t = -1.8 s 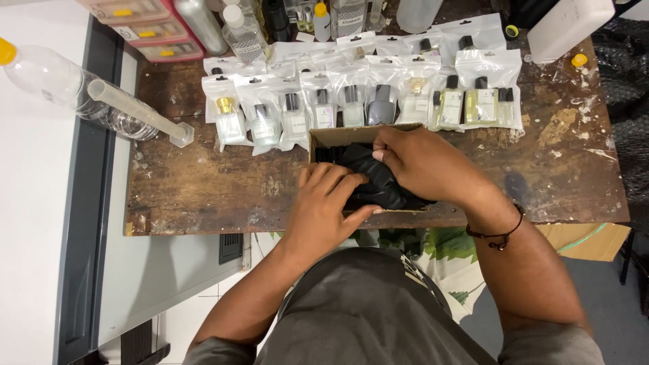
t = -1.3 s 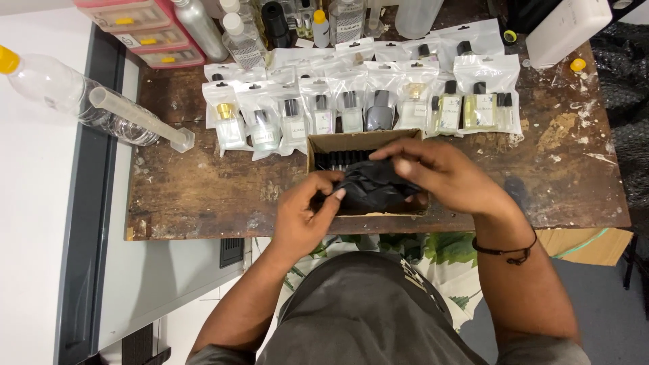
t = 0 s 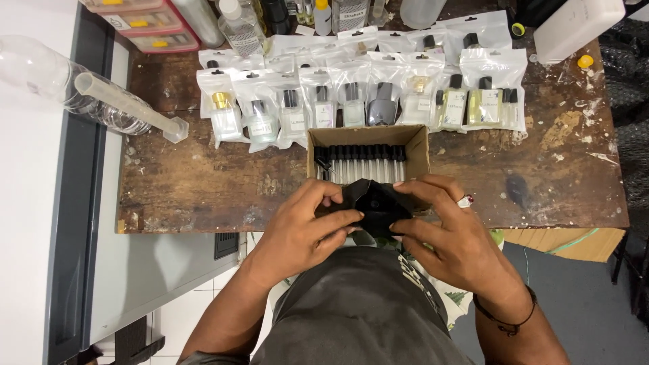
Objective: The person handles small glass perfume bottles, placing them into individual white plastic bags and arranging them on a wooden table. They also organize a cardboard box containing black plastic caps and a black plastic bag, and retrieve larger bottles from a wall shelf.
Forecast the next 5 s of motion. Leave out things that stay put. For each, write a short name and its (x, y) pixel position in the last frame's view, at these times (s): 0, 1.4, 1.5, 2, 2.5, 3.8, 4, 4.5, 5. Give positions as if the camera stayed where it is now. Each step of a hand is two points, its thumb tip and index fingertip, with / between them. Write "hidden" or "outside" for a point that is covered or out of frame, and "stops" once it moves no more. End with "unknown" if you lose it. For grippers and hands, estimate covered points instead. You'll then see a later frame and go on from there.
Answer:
black plastic bag: (373, 208) (351, 184) (353, 185) (360, 189) (361, 193) (365, 197) stops
bunch of clear vials with black caps: hidden hidden hidden hidden (384, 180) (420, 117) stops
left hand: (351, 223)/(360, 217) (339, 212)/(348, 215) (339, 213)/(348, 215) (340, 214)/(351, 215) (340, 213)/(350, 214) (344, 225)/(346, 224) stops
right hand: (401, 229)/(394, 228) (361, 199)/(365, 177) (368, 194)/(369, 177) (385, 193)/(392, 188) (386, 182)/(388, 172) (451, 102)/(444, 92) stops

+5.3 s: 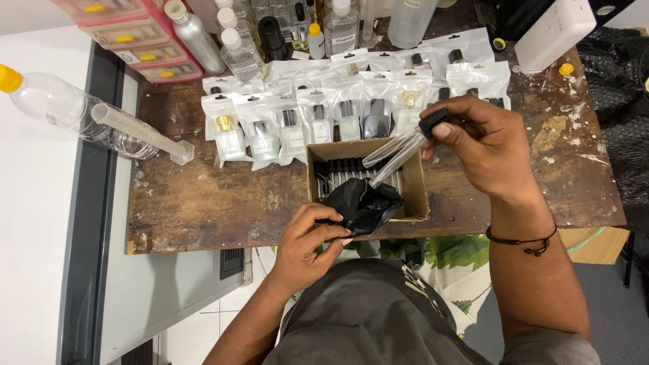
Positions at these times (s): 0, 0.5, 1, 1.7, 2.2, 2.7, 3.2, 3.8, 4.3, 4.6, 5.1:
bunch of clear vials with black caps: (407, 144) (401, 184) (400, 195) (385, 202) (388, 206) (392, 210) hidden hidden hidden hidden hidden
left hand: (347, 234)/(347, 232) (344, 231)/(340, 206) (361, 222)/(355, 192) (337, 211)/(337, 202) (340, 220)/(340, 217) (340, 223)/(342, 223) (341, 222)/(344, 222) (339, 218)/(339, 218) (327, 218)/(330, 222) (339, 216)/(341, 218) (342, 220)/(341, 221)
right hand: (434, 130)/(427, 116) (427, 176)/(411, 163) (430, 186)/(413, 178) (396, 206)/(377, 194) (409, 226)/(383, 213) (418, 216)/(395, 202) (398, 216)/(378, 201) (394, 215)/(378, 208) (400, 218)/(391, 212) (405, 210)/(378, 205) (383, 217)/(359, 211)

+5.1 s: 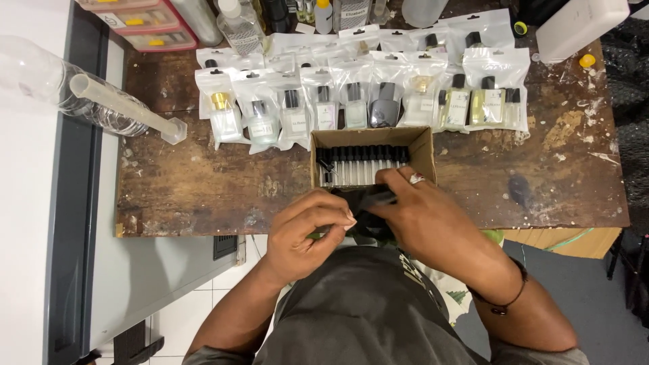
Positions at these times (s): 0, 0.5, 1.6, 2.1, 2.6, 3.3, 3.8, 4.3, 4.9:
black plastic bag: (367, 212) (365, 212) (374, 201) (381, 192) (401, 182) (383, 153) (383, 157) (384, 159) (376, 165)
left hand: (350, 219)/(351, 222) (340, 234)/(337, 227) (335, 190)/(334, 189) (372, 215)/(368, 161) (385, 169)/(380, 172) (367, 151)/(360, 142) (345, 137)/(351, 139) (358, 145)/(363, 137) (359, 151)/(359, 135)
right hand: (391, 215)/(366, 207) (393, 247)/(405, 225) (420, 198)/(439, 199) (440, 177)/(466, 180) (385, 196)/(393, 152) (414, 148)/(414, 134) (420, 146)/(426, 143) (402, 147)/(407, 133) (412, 132)/(414, 122)

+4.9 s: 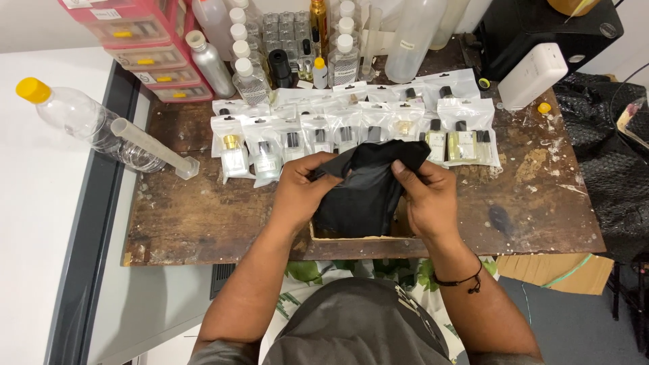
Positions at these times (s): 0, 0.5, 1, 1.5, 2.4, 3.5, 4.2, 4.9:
left hand: (349, 176)/(348, 163) (352, 180)/(348, 165) (355, 177)/(356, 162) (342, 172)/(340, 166) (333, 167)/(338, 176) (350, 175)/(351, 171) (348, 169)/(325, 170) (361, 185)/(363, 171)
right hand: (393, 161)/(394, 153) (382, 168)/(387, 150) (384, 165)/(380, 186) (413, 150)/(400, 168) (378, 183)/(384, 179) (391, 164)/(383, 173) (386, 165)/(408, 155) (365, 174)/(378, 144)

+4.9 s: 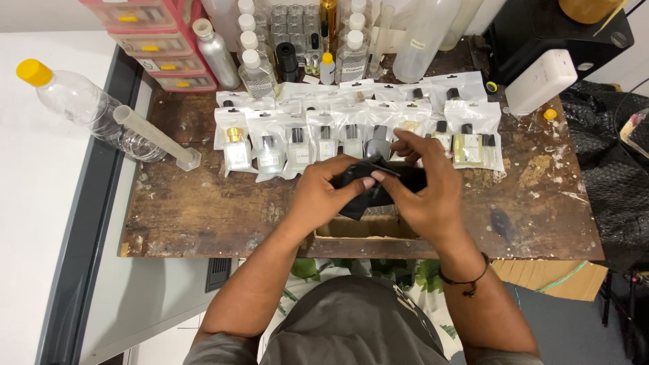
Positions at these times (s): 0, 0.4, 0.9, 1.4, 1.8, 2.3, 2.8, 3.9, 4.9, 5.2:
black plastic bag: (373, 189) (362, 193) (368, 185) (349, 210) (350, 224) (352, 226) (354, 229) (352, 226) (97, 211) (97, 211)
left hand: (371, 182)/(374, 169) (358, 165)/(368, 163) (354, 169)/(365, 160) (345, 212)/(339, 190) (338, 223)/(335, 214) (331, 224)/(331, 219) (332, 225)/(332, 222) (338, 220)/(342, 220) (346, 166)/(348, 151) (322, 225)/(315, 172)
right hand: (376, 172)/(392, 142) (376, 185)/(373, 177) (378, 189)/(369, 161) (361, 227)/(355, 196) (347, 230)/(346, 213) (364, 231)/(359, 221) (362, 229)/(359, 220) (358, 224)/(365, 224) (366, 164)/(365, 163) (364, 164)/(366, 163)

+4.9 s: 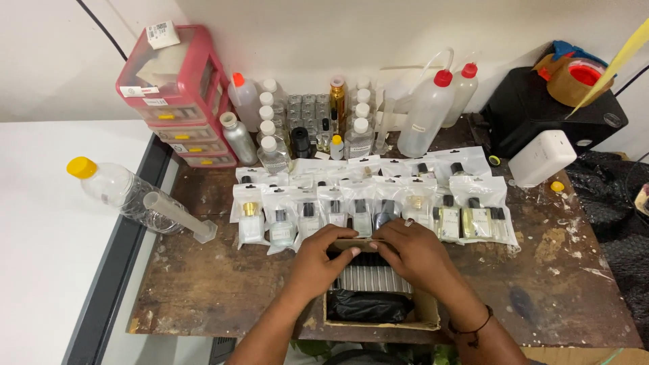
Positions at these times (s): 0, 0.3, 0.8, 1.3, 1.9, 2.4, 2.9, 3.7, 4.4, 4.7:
open cardboard box of vials: (378, 284) (373, 285) (327, 292) (245, 308) (152, 305) (133, 287) (141, 282) stops
left hand: (355, 248)/(356, 233) (331, 316)/(324, 256) (282, 326)/(274, 298) outside/(233, 349) outside (175, 327)/(89, 350) (192, 328)/(138, 349) (312, 246)/(285, 208) (312, 248)/(286, 212) (330, 228)/(319, 206)
right hand: (374, 244)/(374, 242) (372, 245)/(375, 242) (338, 248)/(340, 247) (273, 270)/(253, 258) (168, 322)/(168, 289) (163, 348)/(155, 295) (261, 301)/(247, 286) (357, 245)/(358, 209) stops

